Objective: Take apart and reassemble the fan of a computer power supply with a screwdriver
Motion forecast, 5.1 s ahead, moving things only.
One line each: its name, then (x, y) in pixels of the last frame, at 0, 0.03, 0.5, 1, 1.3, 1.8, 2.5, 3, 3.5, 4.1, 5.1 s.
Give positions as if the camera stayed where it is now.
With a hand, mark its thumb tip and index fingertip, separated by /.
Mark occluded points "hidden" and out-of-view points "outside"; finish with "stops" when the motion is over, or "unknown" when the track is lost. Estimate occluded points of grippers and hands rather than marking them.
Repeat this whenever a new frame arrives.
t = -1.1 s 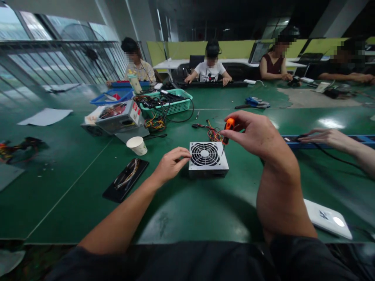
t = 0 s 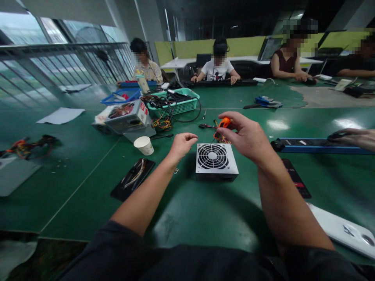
orange and black screwdriver: (220, 130) (219, 130) (209, 131) (213, 131) (211, 132) (218, 134) (218, 134) (216, 139) (214, 140) (208, 135) (210, 133)
left hand: (197, 139)/(198, 138) (197, 140)/(198, 139) (198, 143)/(200, 142) (195, 145)/(198, 147) (199, 148)/(200, 149) (201, 150)/(203, 152) (201, 150)/(202, 152) (202, 153)/(204, 152) (202, 153)/(201, 153) (200, 150)/(202, 152) (201, 150)/(203, 152)
right hand: (219, 131)/(218, 118) (218, 130)/(216, 117) (210, 131)/(209, 121) (213, 130)/(213, 119) (210, 132)/(210, 122) (216, 136)/(218, 130) (217, 134)/(218, 130) (214, 141)/(214, 137) (211, 142)/(210, 135) (206, 138)/(206, 129) (209, 135)/(210, 126)

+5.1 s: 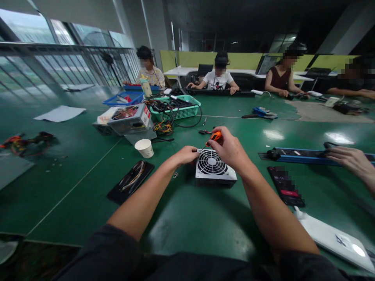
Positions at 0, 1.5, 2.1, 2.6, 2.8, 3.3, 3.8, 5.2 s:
left hand: (201, 156)/(203, 157) (201, 155)/(204, 157) (200, 156)/(204, 155) (201, 156)/(204, 156) (202, 156)/(203, 157) (201, 156)/(203, 156) (201, 156)/(204, 156) (197, 149)/(200, 147)

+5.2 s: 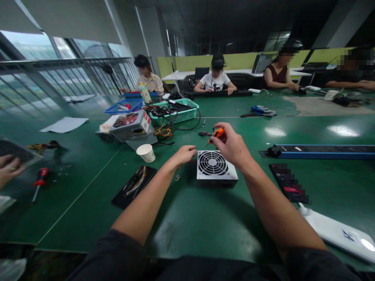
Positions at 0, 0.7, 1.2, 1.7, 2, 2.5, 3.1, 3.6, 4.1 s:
orange and black screwdriver: (214, 136) (209, 126) (212, 127) (209, 129) (207, 131) (208, 130) (205, 133) stops
right hand: (212, 139)/(213, 128) (208, 126)/(211, 114) (211, 129)/(212, 116) (208, 131)/(208, 118) (208, 133)/(206, 119) (208, 133)/(207, 118) (208, 135)/(204, 121) (207, 135)/(204, 123) (203, 135)/(201, 121)

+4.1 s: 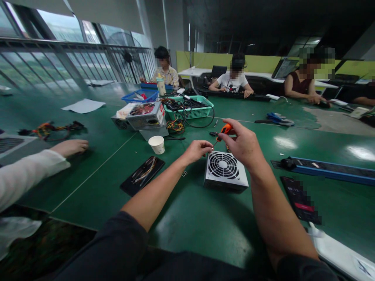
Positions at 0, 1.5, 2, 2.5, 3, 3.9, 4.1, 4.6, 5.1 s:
orange and black screwdriver: (222, 134) (214, 133) (215, 134) (218, 136) (220, 140) (219, 138) stops
left hand: (213, 149)/(214, 149) (212, 152)/(212, 152) (212, 152)/(212, 152) (212, 153)/(212, 152) (212, 152)/(212, 152) (212, 152)/(212, 153) (212, 153)/(212, 152) (209, 150)/(211, 149) (204, 144)/(204, 144)
right hand: (221, 136)/(222, 121) (212, 133)/(210, 123) (212, 131)/(210, 120) (218, 132)/(214, 121) (216, 134)/(215, 125) (217, 137)/(216, 122) (218, 135)/(217, 128) (214, 137)/(213, 127) (215, 136)/(213, 128)

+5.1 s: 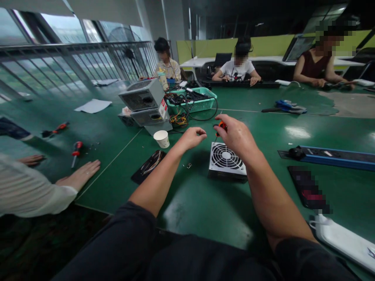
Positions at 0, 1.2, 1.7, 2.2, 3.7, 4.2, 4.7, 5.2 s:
orange and black screwdriver: (220, 129) (224, 129) (233, 128) (235, 127) (238, 126) (238, 127) (241, 127) (245, 124)
left hand: (207, 136)/(207, 136) (188, 170)/(193, 170) (191, 168)/(194, 167) (192, 169)/(195, 169) (186, 160)/(181, 163) (187, 168)/(186, 167) (190, 157)/(190, 156) (195, 171)/(195, 168)
right hand: (217, 127)/(215, 119) (222, 130)/(220, 122) (230, 127)/(228, 118) (232, 127)/(230, 117) (234, 127)/(233, 118) (234, 127)/(232, 118) (237, 127)/(233, 117) (242, 123)/(239, 112)

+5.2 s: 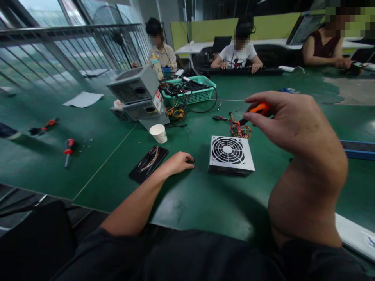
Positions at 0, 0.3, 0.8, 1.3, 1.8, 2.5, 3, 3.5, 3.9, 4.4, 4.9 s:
orange and black screwdriver: (250, 116) (277, 120) (272, 135) (261, 143) (256, 149) (268, 138) (286, 131) (280, 129) (278, 131) (268, 135) (258, 141)
left hand: (195, 166)/(195, 163) (195, 165)/(196, 163) (196, 164)/(197, 163) (196, 163)/(196, 163) (196, 160)/(196, 160) (240, 126)/(240, 124) (251, 155)/(251, 155) (249, 155)/(250, 152) (248, 154)/(250, 153) (247, 157)/(250, 158) (243, 163)/(246, 167)
right hand: (247, 115)/(244, 102) (270, 120)/(272, 99) (264, 135)/(265, 124) (256, 145)/(255, 136) (252, 154)/(249, 147) (264, 139)/(262, 122) (277, 125)/(284, 111) (276, 129)/(281, 114) (273, 132)/(278, 116) (269, 136)/(266, 117) (256, 142)/(252, 128)

